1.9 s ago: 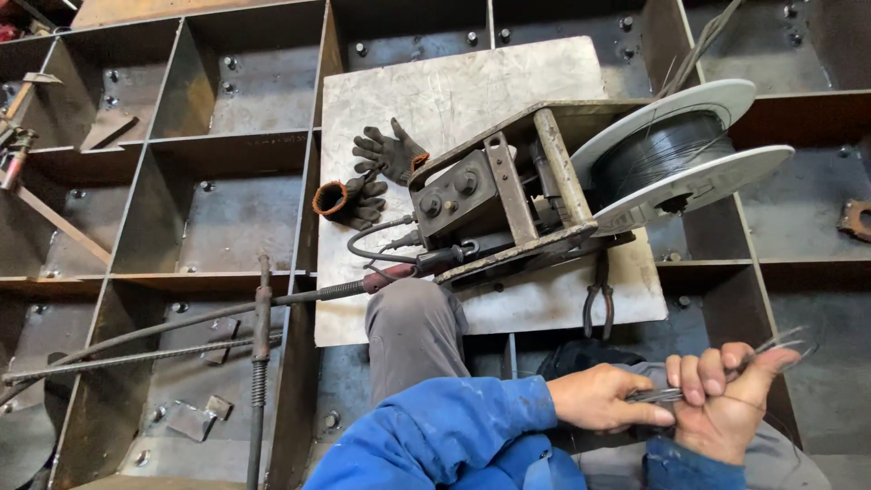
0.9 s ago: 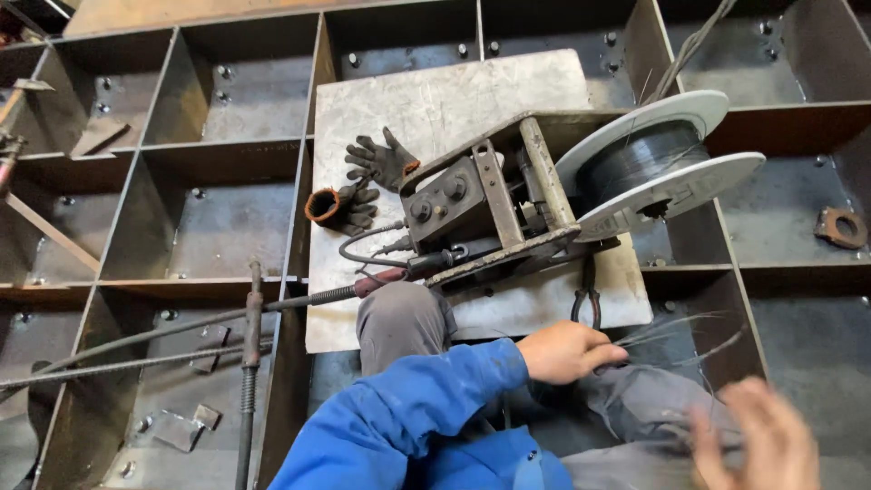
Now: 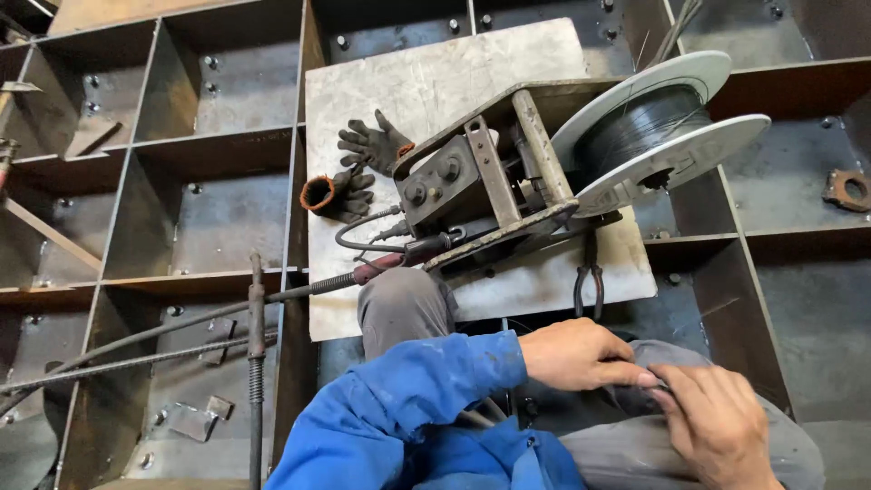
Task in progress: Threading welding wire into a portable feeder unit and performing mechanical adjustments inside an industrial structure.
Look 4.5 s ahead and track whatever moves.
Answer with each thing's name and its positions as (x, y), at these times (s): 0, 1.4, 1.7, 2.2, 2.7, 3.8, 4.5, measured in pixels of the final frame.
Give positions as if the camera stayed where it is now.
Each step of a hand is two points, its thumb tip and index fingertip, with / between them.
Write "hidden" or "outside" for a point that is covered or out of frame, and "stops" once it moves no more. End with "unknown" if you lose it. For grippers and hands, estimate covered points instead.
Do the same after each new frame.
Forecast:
bundle of scrap welding wire: (656, 380) (584, 355) (586, 340) (584, 351) (580, 343) (589, 340) (576, 365)
left hand: (644, 386)/(622, 378) (592, 299)/(596, 308) (606, 308)/(601, 327) (622, 329)/(604, 323) (607, 331)/(613, 330) (619, 333)/(596, 333) (600, 336)/(581, 345)
right hand: (656, 392)/(660, 366) (542, 386)/(572, 329) (554, 391)/(560, 374) (562, 382)/(564, 379) (547, 384)/(550, 382) (543, 391)/(545, 389) (554, 413)/(571, 360)

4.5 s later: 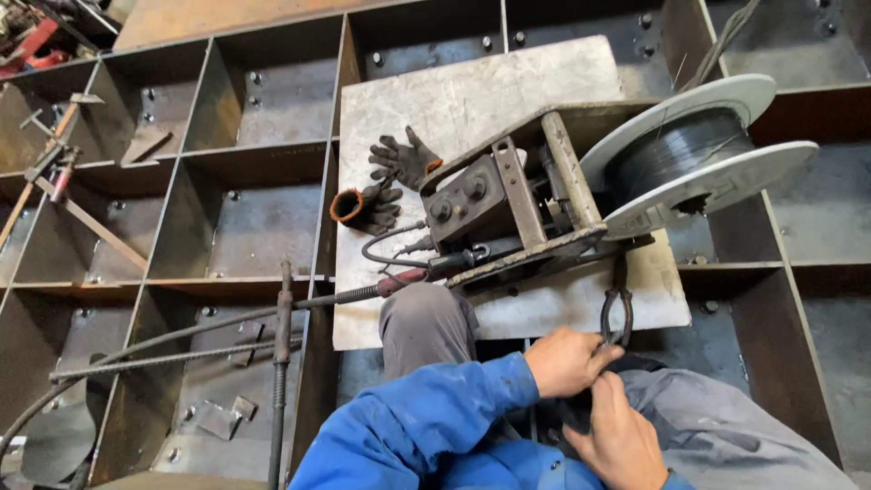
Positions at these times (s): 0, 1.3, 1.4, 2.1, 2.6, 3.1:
bundle of scrap welding wire: (593, 381) (575, 432) (579, 429) (571, 408) (580, 398) (577, 407)
left hand: (620, 353)/(600, 361) (573, 474)/(577, 438) (570, 466)/(570, 439) (559, 418)/(549, 413) (570, 389)/(565, 381) (577, 393)/(575, 381)
right hand: (569, 428)/(589, 375) (584, 456)/(574, 390) (582, 453)/(576, 391) (574, 412)/(581, 406) (571, 410)/(578, 414) (553, 411)/(581, 440)

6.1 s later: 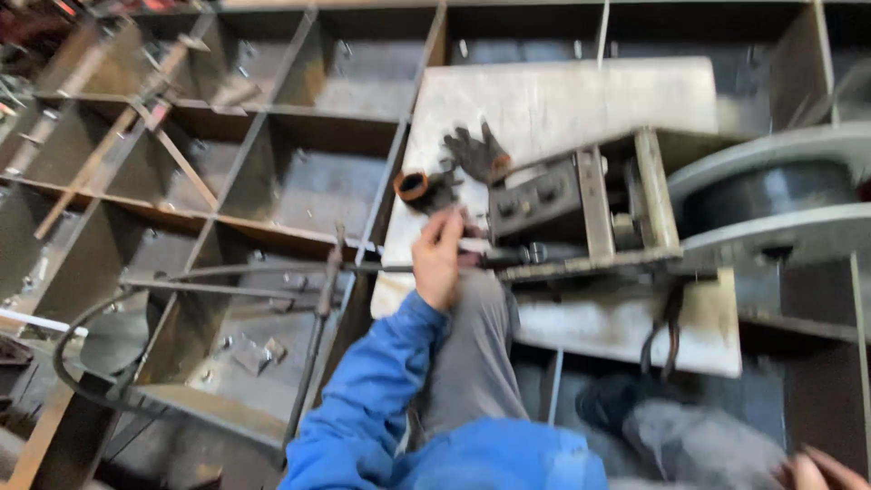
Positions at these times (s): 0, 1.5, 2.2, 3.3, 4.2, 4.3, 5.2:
left hand: (455, 216)/(463, 208) (497, 243)/(489, 235) (497, 210)/(498, 210) (447, 202)/(453, 208) (471, 265)/(469, 257) (460, 259)/(459, 252) (345, 301)/(340, 302)

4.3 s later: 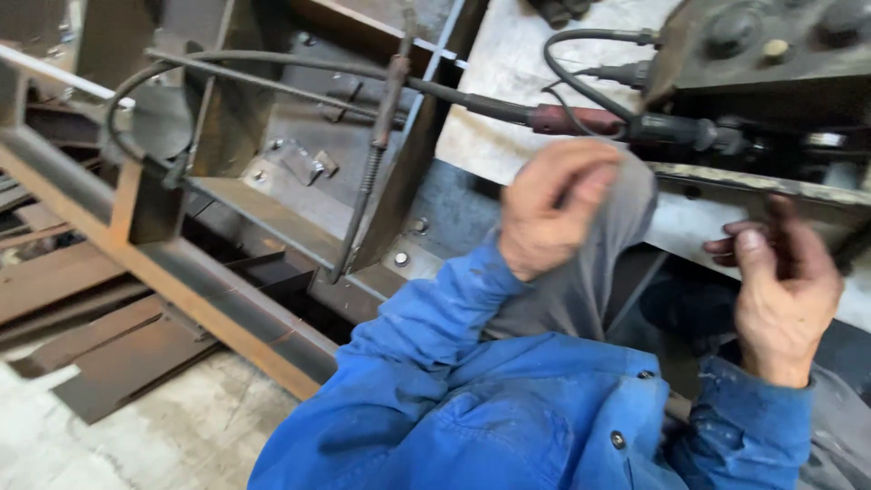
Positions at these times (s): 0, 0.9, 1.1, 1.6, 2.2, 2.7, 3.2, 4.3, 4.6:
welding torch: (389, 98) (375, 152) (416, 270) (498, 299) (501, 295) (404, 296) (380, 227) (709, 385) (709, 385)
left hand: (596, 169)/(598, 155) (400, 177)/(392, 174) (412, 306)/(425, 274) (464, 312)/(491, 323) (467, 307)/(489, 320) (415, 323)/(418, 282) (386, 236)/(349, 230) (614, 194)/(618, 164) outside
right hand: (748, 240)/(764, 211) (792, 340)/(789, 321) (772, 341)/(764, 320) (825, 358)/(819, 325) (749, 352)/(749, 314) outside outside outside outside

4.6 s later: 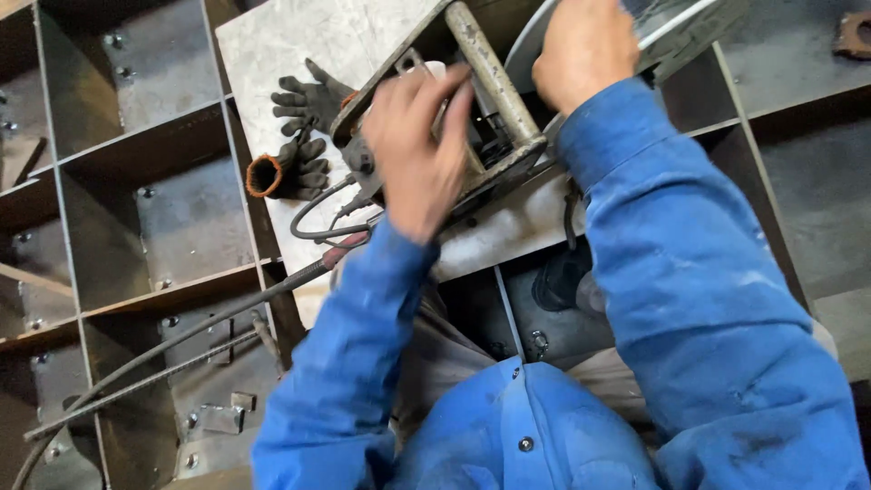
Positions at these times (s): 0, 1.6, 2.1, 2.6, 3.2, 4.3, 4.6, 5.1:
thin welding wire end: hidden hidden (581, 152) (554, 181) (535, 188) (567, 187) hidden hidden
right hand: (562, 54)/(572, 37) (556, 71)/(567, 69) (577, 151)/(574, 143) (554, 179)/(553, 164) (549, 184)/(542, 172) (578, 159)/(570, 157) (588, 127)/(585, 124) (592, 110)/(590, 101)

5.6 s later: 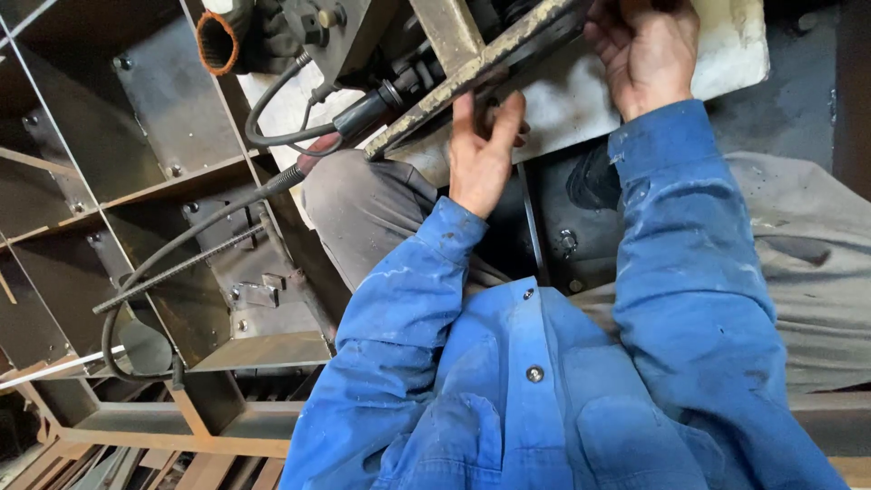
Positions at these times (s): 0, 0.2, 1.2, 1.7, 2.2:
left hand: (514, 98)/(504, 77) (515, 100)/(498, 88) (524, 103)/(522, 47) (539, 86)/(525, 59) (539, 78)/(518, 41)
right hand: outside outside (616, 2)/outside outside outside

